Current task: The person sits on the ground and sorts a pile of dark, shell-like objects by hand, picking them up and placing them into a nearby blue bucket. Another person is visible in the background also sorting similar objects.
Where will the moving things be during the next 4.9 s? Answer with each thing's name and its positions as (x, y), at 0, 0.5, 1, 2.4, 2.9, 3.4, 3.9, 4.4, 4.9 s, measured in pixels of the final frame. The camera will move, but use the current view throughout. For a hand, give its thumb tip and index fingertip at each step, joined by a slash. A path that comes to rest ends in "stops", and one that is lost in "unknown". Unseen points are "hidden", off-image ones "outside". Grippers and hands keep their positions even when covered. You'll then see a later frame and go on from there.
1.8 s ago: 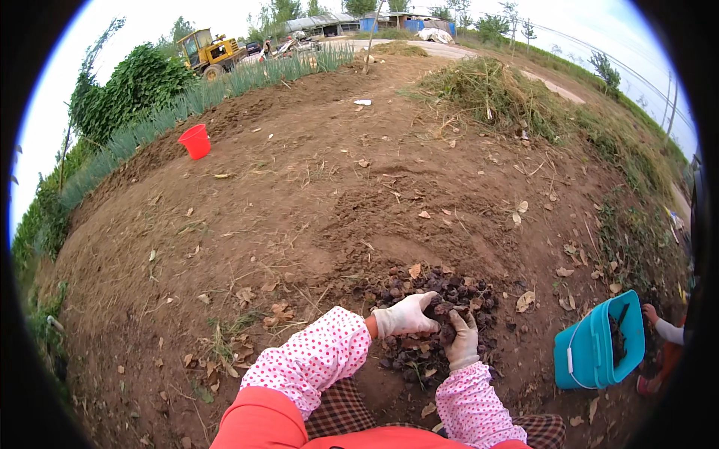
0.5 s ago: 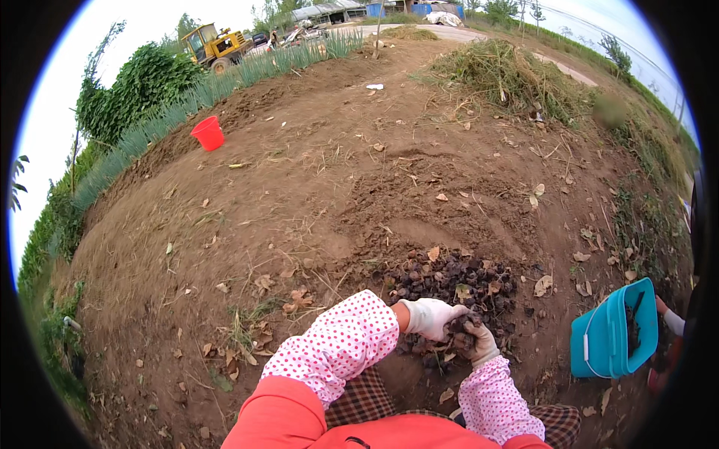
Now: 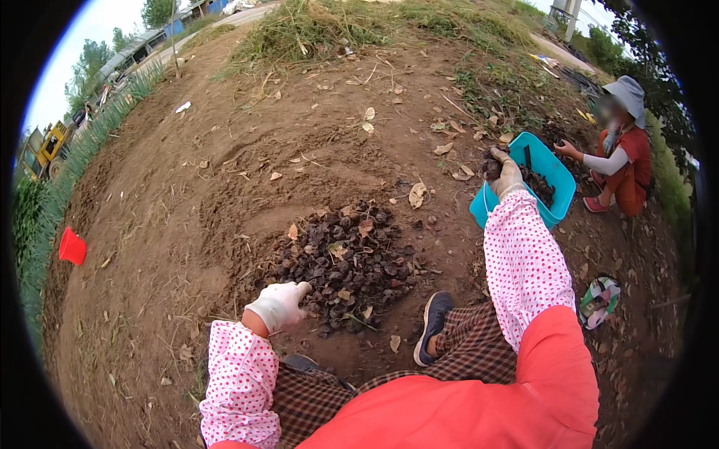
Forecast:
handful of dark husks: hidden hidden hidden (349, 253) (341, 262) (355, 255) (368, 249) (332, 281) (332, 299)
left hand: (301, 312)/(303, 290) (298, 310)/(299, 288) (295, 312)/(293, 295) (292, 318)/(290, 304) (294, 322)/(290, 302) (295, 317)/(292, 300) (297, 311)/(295, 296) (318, 292)/(311, 263) (325, 292)/(324, 271)
right hand: (490, 149)/(486, 151) (514, 205)/(513, 214) (381, 261)/(389, 249) (346, 264)/(347, 253) (339, 269)/(338, 257) (349, 266)/(339, 251) (363, 257)/(364, 246) (335, 262)/(324, 267) (331, 287)/(315, 288)

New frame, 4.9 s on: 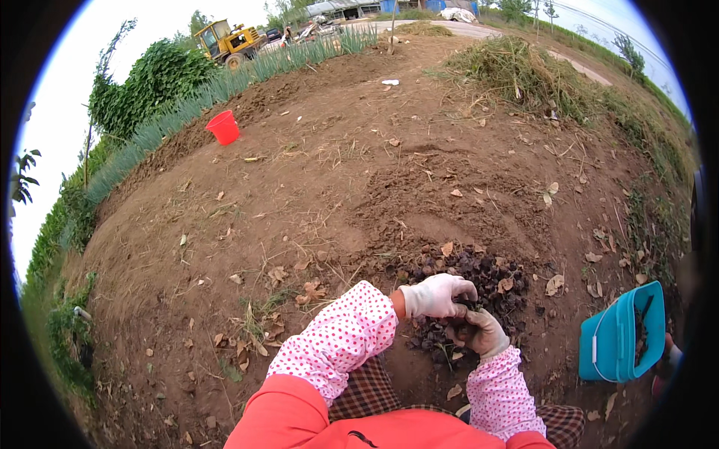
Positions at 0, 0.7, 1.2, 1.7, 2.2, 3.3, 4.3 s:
handful of dark husks: (464, 323) (464, 316) (470, 310) (614, 307) hidden hidden hidden
left hand: (465, 314)/(474, 297) (452, 310)/(472, 290) (455, 292)/(462, 280) (433, 303)/(443, 292) (426, 310)/(432, 297) (407, 311)/(413, 298) (408, 314)/(413, 301)
right hand: (472, 314)/(457, 306) (481, 308)/(458, 297) (485, 299)/(473, 293) (626, 296)/(619, 300) (570, 331)/(569, 334) (474, 333)/(484, 322) (458, 324)/(476, 305)

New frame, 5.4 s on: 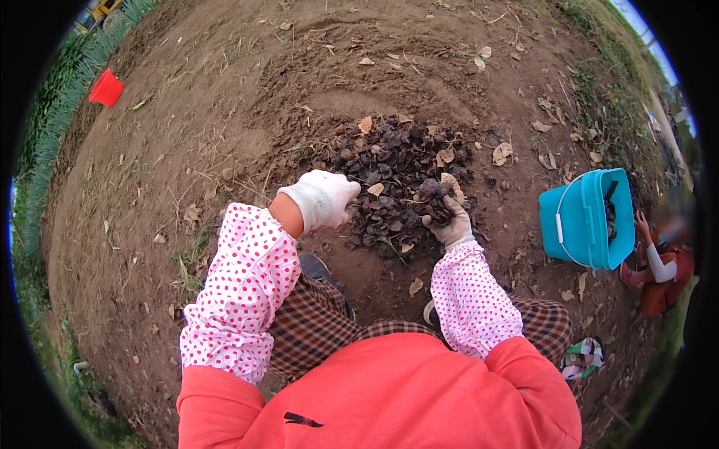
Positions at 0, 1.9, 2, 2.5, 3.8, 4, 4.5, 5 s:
handful of dark husks with a dry leaf: (437, 201) (444, 222) (440, 222) (444, 224) (447, 227) (442, 226) (449, 234) (445, 234)
left hand: (344, 215)/(345, 198) outside outside outside outside outside (522, 410)/(574, 393) (489, 421)/(536, 413)
right hand: (448, 195)/(440, 186) (453, 207)/(444, 209) (452, 208)/(444, 209) (456, 208)/(449, 209) (458, 212)/(451, 215) (454, 211)/(447, 214) (460, 217)/(454, 219) (456, 218)/(451, 220)

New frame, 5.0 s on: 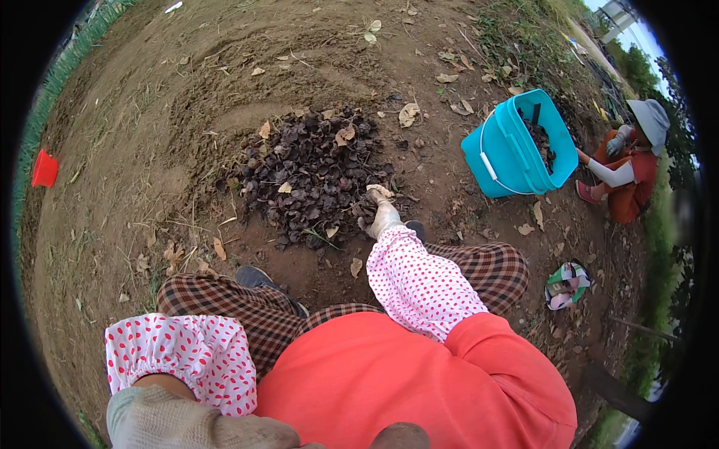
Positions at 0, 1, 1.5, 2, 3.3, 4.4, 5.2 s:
handful of dark husks: hidden hidden hidden hidden (324, 193) (286, 185) (285, 214)
left hand: (362, 382)/(432, 369) (241, 224)/(244, 206) (246, 231)/(249, 213) (235, 234)/(239, 213) (243, 228)/(241, 212) (253, 186)/(252, 172) (268, 204)/(268, 189)
right hand: (375, 189)/(370, 193) (506, 158)/(506, 166) (372, 215)/(386, 197) (364, 209)/(372, 204) (326, 176)/(318, 171) (306, 151)/(281, 154) (285, 182)/(271, 186)

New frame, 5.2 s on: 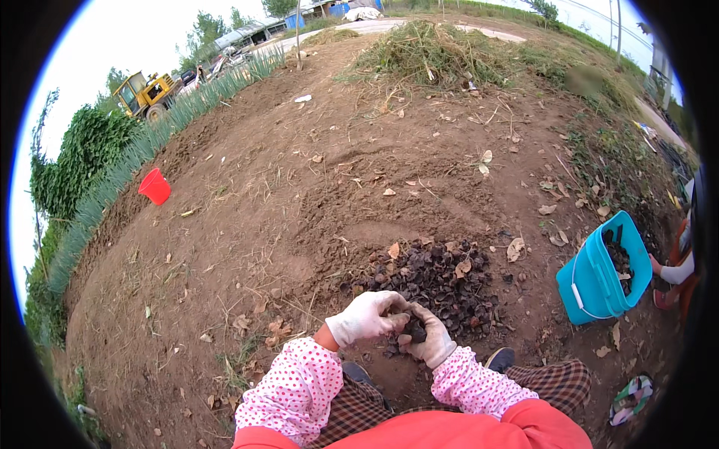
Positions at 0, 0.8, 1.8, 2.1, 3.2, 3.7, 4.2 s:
handful of dark husks: (413, 330) (602, 238) hidden hidden hidden hidden hidden
left hand: (406, 320)/(407, 308) (379, 332)/(378, 317) (371, 342)/(372, 327) (369, 343)/(370, 327) (370, 343)/(376, 325) (377, 341)/(378, 326) (376, 342)/(377, 326)
right hand: (416, 304)/(404, 305) (621, 245)/(605, 244) (501, 311)/(507, 314) (488, 305)/(503, 308) (452, 319)/(463, 301) (451, 322)/(461, 304) (448, 316)/(460, 306)

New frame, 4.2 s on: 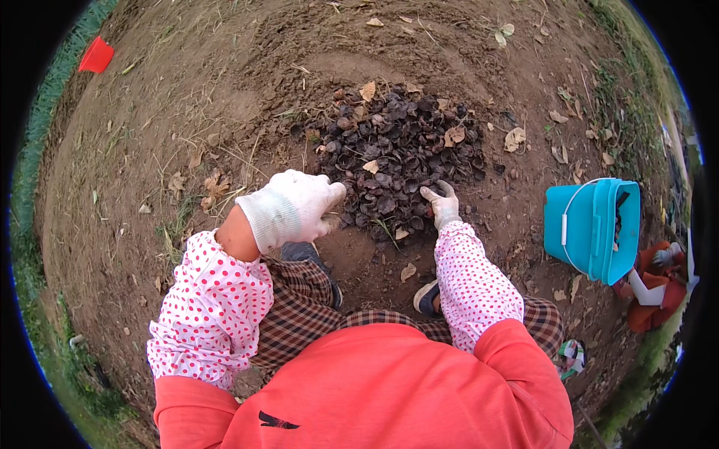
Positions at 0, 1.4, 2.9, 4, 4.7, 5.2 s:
left hand: (326, 225)/(329, 200) (333, 211)/(332, 190) (329, 210)/(329, 190) (334, 211)/(330, 190) (322, 220)/(323, 196) (325, 224)/(325, 200)
right hand: (420, 188)/(437, 179) (450, 180)/(442, 174) (458, 186)/(450, 186) (504, 193)/(500, 195) (412, 194)/(433, 179) (417, 203)/(423, 182)

